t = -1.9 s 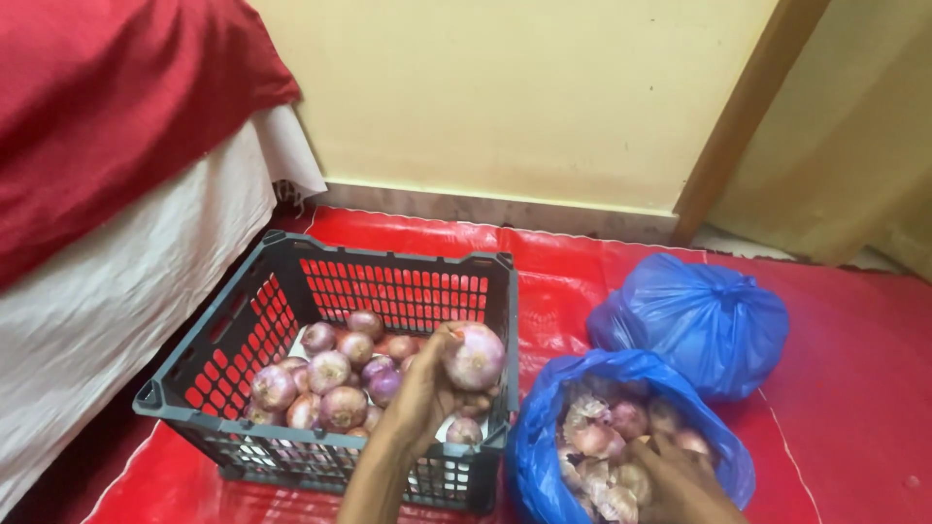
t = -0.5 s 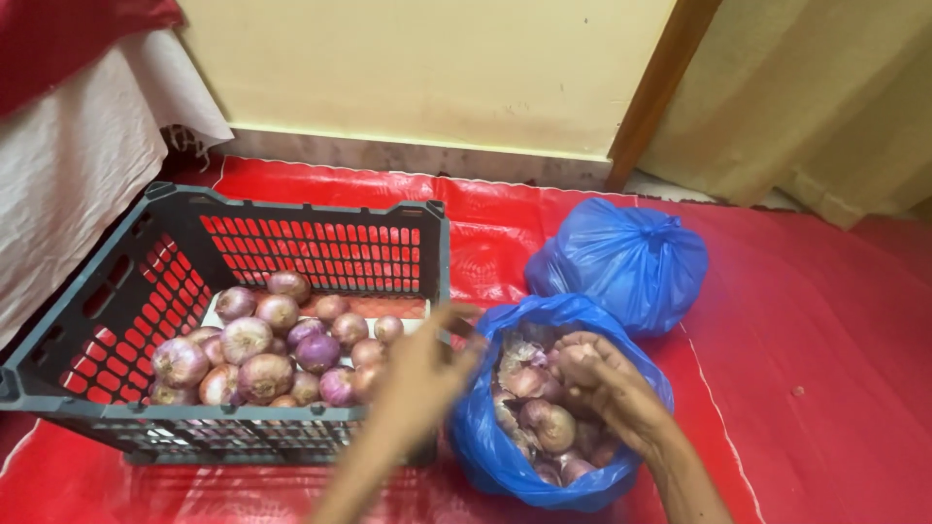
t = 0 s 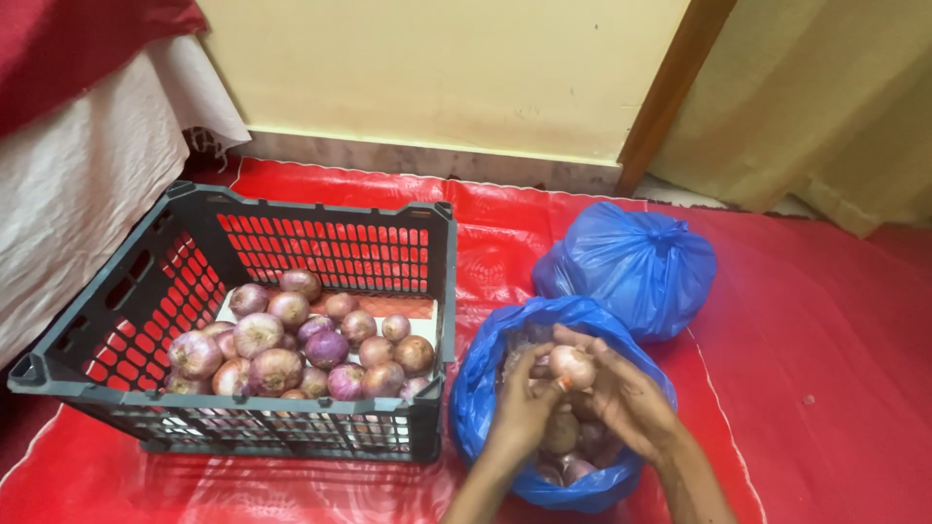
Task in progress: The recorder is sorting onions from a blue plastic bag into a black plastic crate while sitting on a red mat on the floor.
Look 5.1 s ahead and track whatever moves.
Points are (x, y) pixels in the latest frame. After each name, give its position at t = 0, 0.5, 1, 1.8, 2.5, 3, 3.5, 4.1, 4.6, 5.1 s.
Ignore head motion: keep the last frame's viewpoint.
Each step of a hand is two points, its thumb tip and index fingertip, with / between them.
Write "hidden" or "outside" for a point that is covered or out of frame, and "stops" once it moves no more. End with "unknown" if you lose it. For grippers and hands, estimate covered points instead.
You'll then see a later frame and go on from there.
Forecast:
small pale yellowish onion: (572, 367) (564, 372) (550, 359) (555, 366) (549, 357) (386, 307) (343, 350) (347, 375) (352, 398) (352, 398)
small tan onion: hidden hidden hidden hidden (555, 422) (556, 424) (564, 409) (586, 352) (599, 384) (587, 391)
left hand: (573, 382)/(562, 348) (559, 359)/(553, 351) (567, 380)/(547, 329) (568, 387)/(558, 339) (557, 385)/(550, 328) (401, 338)/(380, 276) (335, 374)/(346, 328) (427, 337)/(430, 303) (580, 425)/(563, 386) (603, 414)/(577, 375)
right hand: (601, 344)/(564, 337) (581, 358)/(560, 352) (572, 369)/(565, 342) (600, 358)/(597, 350) (599, 359)/(595, 350) (562, 419)/(561, 388) (557, 424)/(572, 360) (580, 362)/(571, 345) (600, 346)/(592, 359) (626, 336)/(605, 339)

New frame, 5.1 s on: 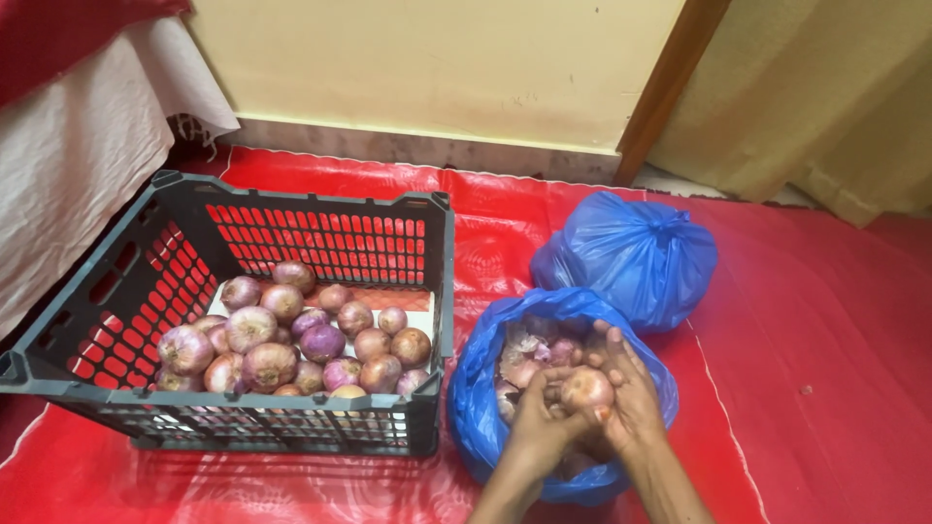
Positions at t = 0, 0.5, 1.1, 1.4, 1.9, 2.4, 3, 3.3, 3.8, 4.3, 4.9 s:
small tan onion: (585, 390) (562, 386) (367, 281) (329, 321) (344, 358) (375, 364) hidden hidden hidden hidden hidden
medium reddish brown onion: hidden (596, 406) (596, 406) (572, 387) (564, 389) (564, 390) (575, 390) (575, 384) (573, 365) stops
left hand: (601, 412)/(574, 372) (589, 411)/(560, 355) (395, 307)/(367, 256) (337, 335)/(329, 298) (350, 368)/(365, 332) (379, 379)/(401, 359) (499, 329)/(505, 304) (553, 393)/(562, 370) (555, 372)/(559, 376) (563, 362)/(557, 351) (546, 355)/(554, 351)
right hand: (624, 333)/(603, 336) (571, 356)/(564, 356) (602, 356)/(596, 351) (579, 382)/(578, 365) (578, 397)/(583, 359) (577, 397)/(588, 349) (574, 386)/(591, 350) (565, 399)/(585, 355) (555, 370)/(571, 343) (542, 361)/(551, 347) (543, 367)/(546, 350)

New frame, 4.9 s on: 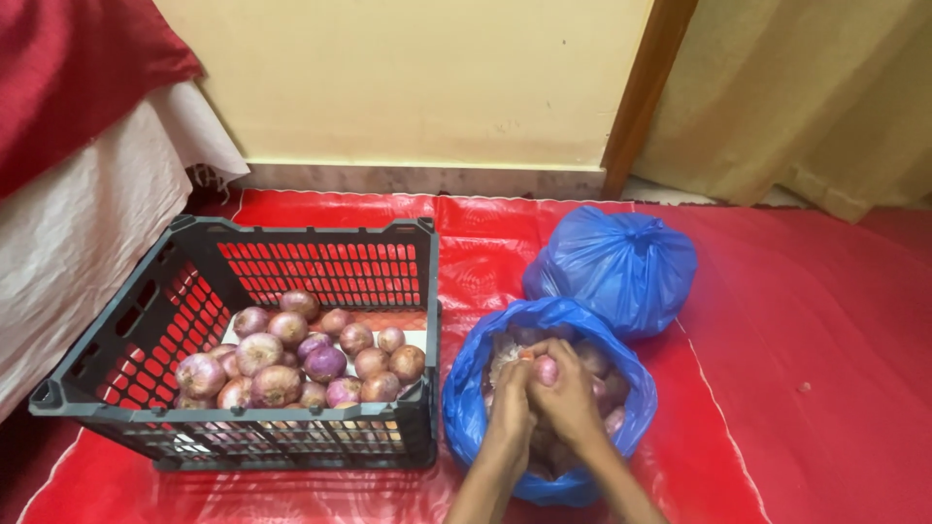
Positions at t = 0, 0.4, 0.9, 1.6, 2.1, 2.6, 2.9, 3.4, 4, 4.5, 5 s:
medium reddish brown onion: (546, 371) (557, 379) (550, 363) (492, 312) (336, 350) (344, 368) (349, 371) (357, 375) stops
large dark red onion: hidden hidden hidden (583, 396) (575, 389) (572, 387) (572, 374) (571, 378) (541, 378) (517, 358) (319, 329)
left hand: (531, 363)/(541, 359) (538, 381)/(523, 368) (539, 370)/(533, 351) (512, 315)/(500, 297) (346, 346)/(322, 319) (339, 345)/(327, 313) (403, 326)/(402, 297) (572, 424)/(544, 379) (515, 371)/(524, 361) (535, 358)/(515, 337) (339, 341)/(314, 313)
right hand: (528, 374)/(531, 358) (557, 353)/(556, 348) (584, 343)/(559, 332) (618, 334)/(604, 325) (567, 389)/(580, 356) (560, 408)/(585, 349) (554, 389)/(573, 354) (575, 342)/(562, 351) (564, 351)/(538, 344) (583, 341)/(569, 336) (568, 381)/(565, 358)

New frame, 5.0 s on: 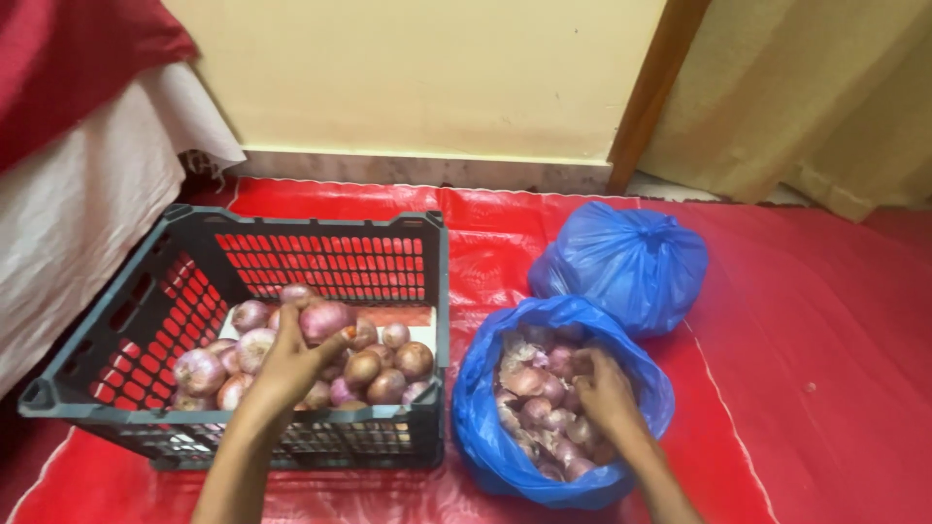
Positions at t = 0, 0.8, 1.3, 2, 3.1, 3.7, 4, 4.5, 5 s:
large dark red onion: (326, 322) (323, 357) (332, 363) (327, 371) stops
round purple onion: hidden (564, 359) (563, 363) (599, 390) (570, 386) (570, 384) (576, 377) (587, 383) (572, 379)
left hand: (347, 334)/(320, 304) (323, 353)/(294, 321) (321, 345)/(303, 318) (446, 364)/(460, 333) (546, 378)/(547, 359) (588, 379)/(560, 357) (597, 398)/(561, 346) (614, 402)/(572, 344) (587, 377)/(570, 351)
right hand: (579, 376)/(575, 353) (556, 362)/(575, 338) (547, 374)/(579, 338) (605, 357)/(593, 358) (581, 375)/(576, 350) (601, 364)/(595, 344) (587, 368)/(575, 344) (616, 358)/(600, 348) (610, 361)/(594, 344)

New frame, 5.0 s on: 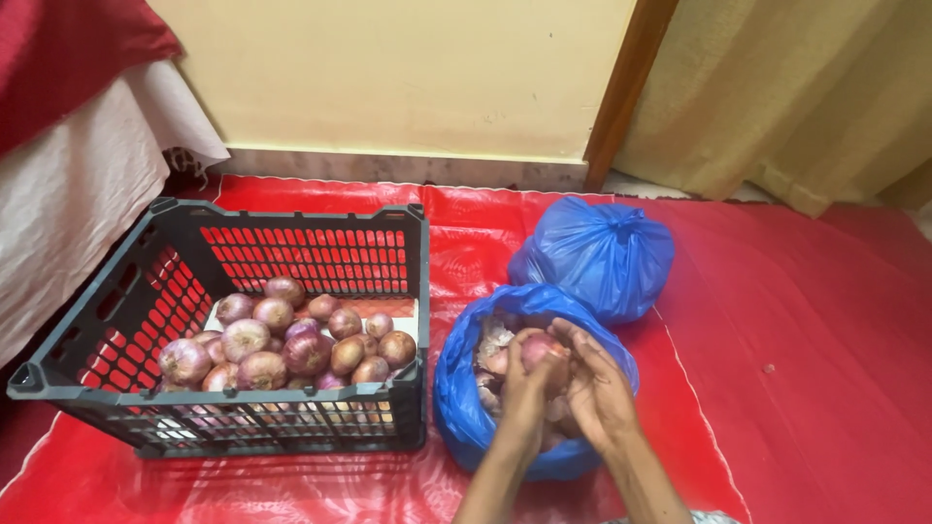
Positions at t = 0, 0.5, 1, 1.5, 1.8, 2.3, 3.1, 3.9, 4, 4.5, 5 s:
round purple onion: (542, 355) (530, 372) (530, 358) (550, 355) (544, 353) (339, 272) (177, 376) (161, 407) stops
medium pinkish red onion: hidden hidden hidden hidden hidden hidden (530, 375) (534, 370) (533, 368) (556, 361) (537, 364)
left hand: (556, 353)/(541, 331) (530, 344)/(525, 339) (499, 339)/(518, 321) (565, 385)/(541, 321) (566, 382)/(538, 323) (356, 301)/(344, 252) (182, 408)/(191, 359) (416, 326)/(415, 300) (498, 362)/(500, 334) (579, 389)/(535, 341) (541, 361)/(528, 354)
right hand: (579, 339)/(564, 324) (606, 337)/(584, 330) (562, 345)/(534, 337) (578, 341)/(551, 325) (582, 337)/(557, 330) (556, 372)/(555, 351) (523, 391)/(523, 350) (528, 386)/(537, 352) (532, 378)/(542, 351) (559, 329)/(554, 333) (552, 332)/(533, 329)

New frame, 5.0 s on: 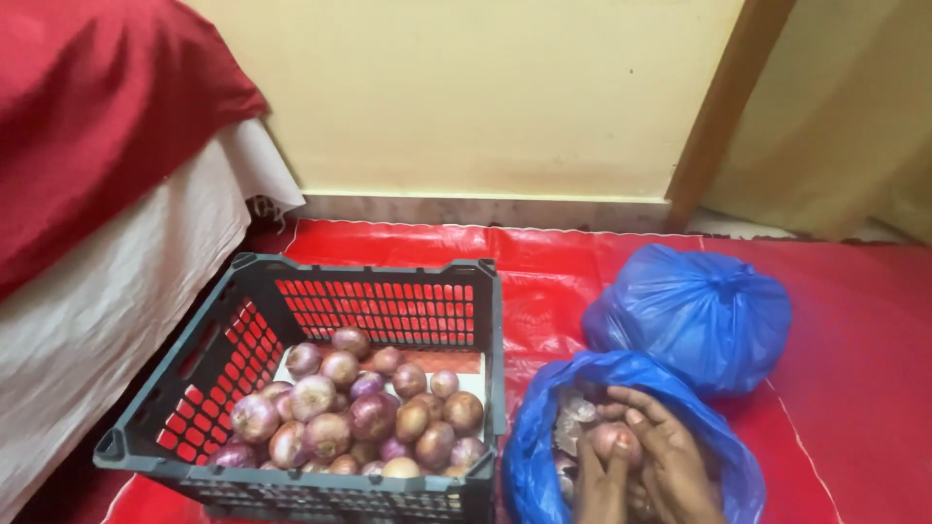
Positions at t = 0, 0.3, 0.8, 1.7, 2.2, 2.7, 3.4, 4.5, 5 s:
medium pinkish red onion: (615, 444) (613, 452) (610, 451) (247, 420) (241, 461) (246, 462) (257, 464) stops
large pale pink onion: hidden hidden (651, 426) (651, 426) (649, 428) (641, 420) (636, 415) (612, 427) (617, 422)
left hand: (619, 438)/(602, 425) (591, 435)/(605, 416) (610, 437)/(610, 420) (245, 451)/(264, 401) (221, 466)/(219, 452) (256, 436)/(257, 411) (623, 475)/(606, 418) (640, 461)/(595, 401) (641, 458)/(597, 395)
right hand: (633, 409)/(610, 402) (660, 406)/(643, 386) (724, 388)/(689, 380) (636, 450)/(657, 411) (626, 457)/(656, 409) (632, 433)/(657, 401) (629, 424)/(645, 401) (652, 391)/(608, 382) (643, 394)/(616, 379)

